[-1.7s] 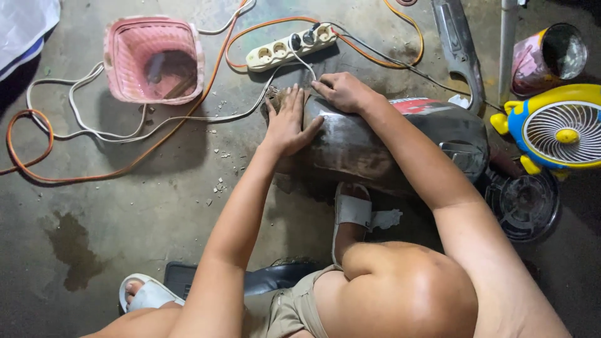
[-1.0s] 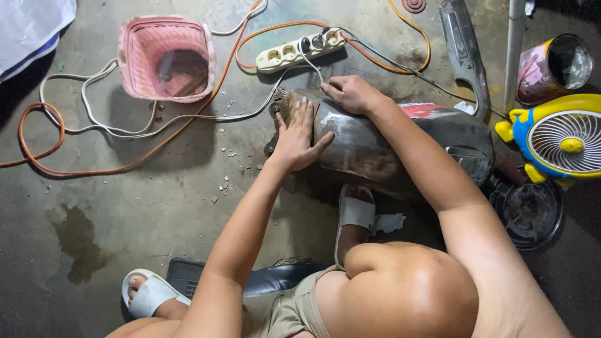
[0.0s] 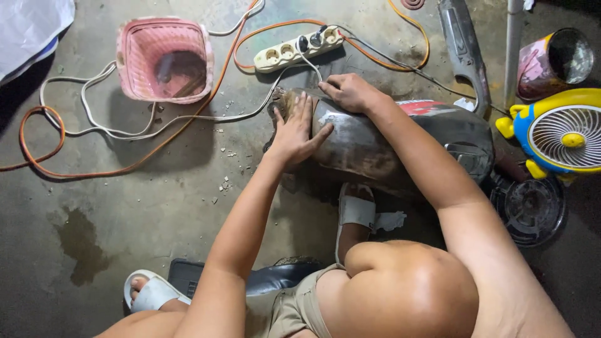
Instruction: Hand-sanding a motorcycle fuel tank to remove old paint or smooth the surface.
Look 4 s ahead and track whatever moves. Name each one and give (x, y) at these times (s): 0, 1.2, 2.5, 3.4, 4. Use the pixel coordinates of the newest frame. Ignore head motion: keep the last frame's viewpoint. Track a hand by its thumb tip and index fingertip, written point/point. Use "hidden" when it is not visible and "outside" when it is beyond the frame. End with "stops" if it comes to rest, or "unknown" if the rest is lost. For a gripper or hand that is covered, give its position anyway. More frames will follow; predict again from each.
left hand: (334, 125)/(310, 98) (337, 115)/(314, 91) (335, 125)/(311, 98) (327, 106)/(307, 87) (326, 123)/(309, 97)

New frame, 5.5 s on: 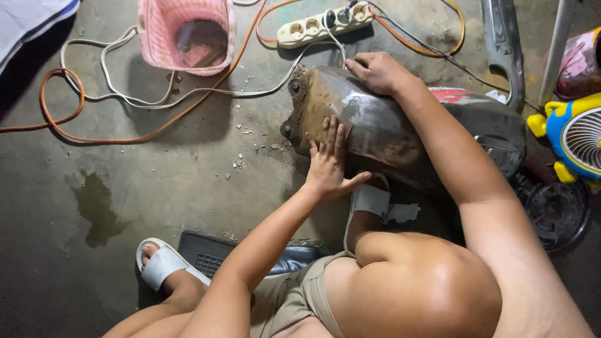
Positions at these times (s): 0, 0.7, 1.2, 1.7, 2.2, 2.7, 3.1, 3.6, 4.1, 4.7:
dark motorcycle fuel tank: (399, 129) (423, 129) (399, 137) (428, 142) (385, 130) (384, 130) (377, 155) (343, 131) (368, 133) (397, 125)
small piece of sandpaper: (336, 130) (345, 87) (422, 122) (464, 127) (413, 114) (333, 103) (317, 122) (290, 119) (315, 128) (334, 121)
green-handled metal scraper: hidden hidden (440, 234) (440, 234) (424, 216) (526, 189) (398, 127) (273, 92) (284, 100) (304, 97)
left hand: (370, 176)/(339, 125) (374, 115)/(346, 87) (433, 169)/(430, 120) (468, 183)/(468, 124) (432, 160)/(418, 110) (365, 138)/(333, 97) (355, 153)/(324, 116) (334, 157)/(296, 119) (354, 161)/(316, 125) (380, 155)/(342, 119)
right hand: (350, 63)/(353, 69) (444, 83)/(437, 82) (520, 112)/(512, 112) (473, 215)/(481, 218) (426, 221)/(428, 216) (482, 197)/(491, 190) (419, 142)/(418, 123) (329, 114)/(328, 94) (349, 121)/(350, 103) (361, 115)/(365, 99)

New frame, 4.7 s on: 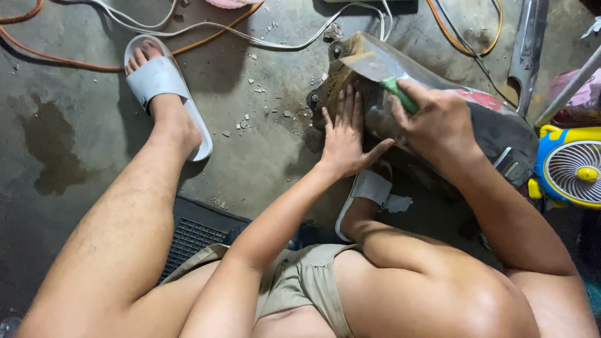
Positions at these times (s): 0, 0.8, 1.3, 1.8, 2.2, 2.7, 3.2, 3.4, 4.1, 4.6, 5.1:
dark motorcycle fuel tank: (421, 117) (430, 119) (436, 117) (430, 122) (435, 121) (436, 125) (444, 119) (448, 120) (449, 122) (444, 122) (442, 125)
small piece of sandpaper: (350, 97) (352, 99) (360, 89) (360, 93) (358, 94) hidden hidden hidden hidden hidden hidden
green-handled metal scraper: (385, 82) (385, 85) (386, 84) (418, 78) (445, 83) (410, 99) (385, 88) (391, 79) (399, 69) (402, 72) (404, 73)
left hand: (394, 146)/(358, 95) (392, 136)/(358, 93) (393, 119)/(365, 77) (393, 125)/(359, 85) (391, 130)/(365, 87) (375, 145)/(357, 98) (393, 150)/(376, 129) (387, 152)/(374, 138) (385, 155)/(368, 126) (381, 155)/(368, 126) (380, 154)/(366, 133)
right hand: (392, 100)/(398, 82) (392, 104)/(399, 84) (395, 101)/(401, 84) (433, 93)/(444, 73) (417, 92)/(433, 80) (345, 139)/(360, 124) (328, 131)/(342, 124) (338, 125)/(347, 120) (336, 112)/(348, 107) (336, 115)/(350, 113) (330, 118)/(343, 113)

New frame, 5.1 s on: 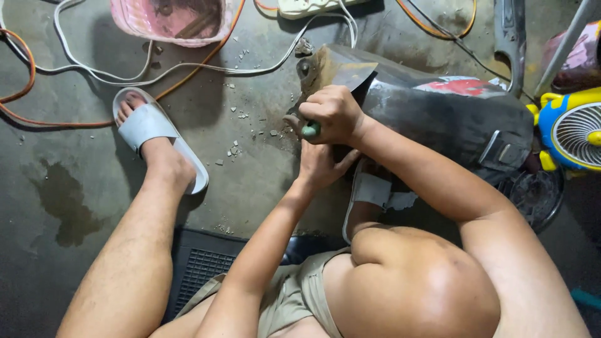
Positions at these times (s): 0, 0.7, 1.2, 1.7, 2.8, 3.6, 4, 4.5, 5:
dark motorcycle fuel tank: (415, 115) (414, 111) (412, 116) (392, 110) (376, 120) (387, 116) (406, 133) (409, 130) (409, 124)
small piece of sandpaper: hidden hidden hidden (319, 105) (292, 77) (349, 91) (361, 101) (347, 100) (336, 86)
green-handled metal scraper: (342, 86) (342, 85) (345, 76) (458, 45) hidden hidden hidden hidden hidden
left hand: (359, 151)/(344, 132) (360, 152)/(342, 133) (365, 152)/(335, 112) (357, 136)/(323, 96) (323, 97)/(300, 66) (365, 136)/(363, 80) (384, 146)/(372, 92) (386, 148)/(359, 93) (376, 123)/(350, 77)
right hand: (302, 125)/(312, 119) (302, 125)/(316, 119) (314, 115)/(332, 117) (498, 28)/(489, 35) (370, 181)/(382, 184) (398, 85)/(413, 69) (405, 69)/(398, 65) (402, 71)/(395, 63) (398, 58)/(396, 61)

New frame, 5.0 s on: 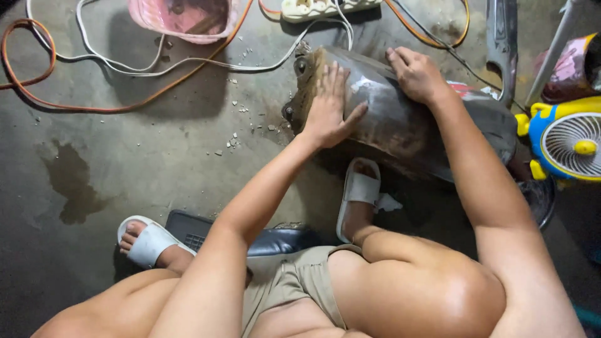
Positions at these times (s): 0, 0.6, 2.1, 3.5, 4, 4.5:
small piece of sandpaper: (333, 75) (345, 80) (333, 77) (332, 67) (325, 101) (329, 102)
left hand: (370, 111)/(347, 69) (367, 131)/(354, 75) (365, 110)/(341, 63) (368, 107)/(340, 62) (360, 146)/(334, 94) (363, 146)/(336, 101)
right hand: (392, 53)/(391, 58) (378, 56)/(378, 72) (389, 48)/(381, 54) (388, 42)/(381, 52) (385, 40)/(379, 48) (379, 41)/(377, 48)

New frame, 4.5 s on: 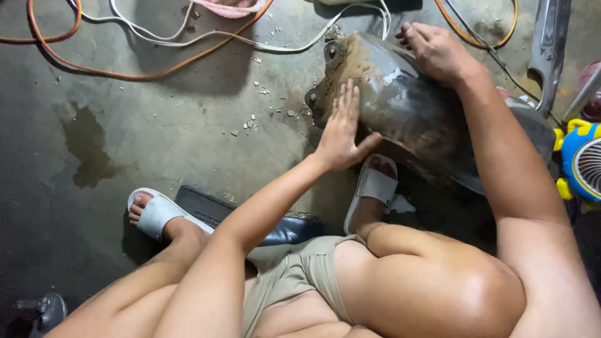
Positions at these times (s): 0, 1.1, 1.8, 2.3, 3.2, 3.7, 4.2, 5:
dark motorcycle fuel tank: (427, 113) (419, 107) (418, 105) (421, 102) stops
small piece of sandpaper: (348, 91) (347, 93) (342, 75) (355, 76) (355, 81) (351, 85) (357, 83) (356, 86)
left hand: (379, 140)/(356, 91) (383, 140)/(357, 86) (379, 115)/(349, 70) (394, 123)/(363, 71) (381, 127)/(359, 76) (385, 126)/(356, 79) (394, 121)/(359, 76) (393, 115)/(358, 72)

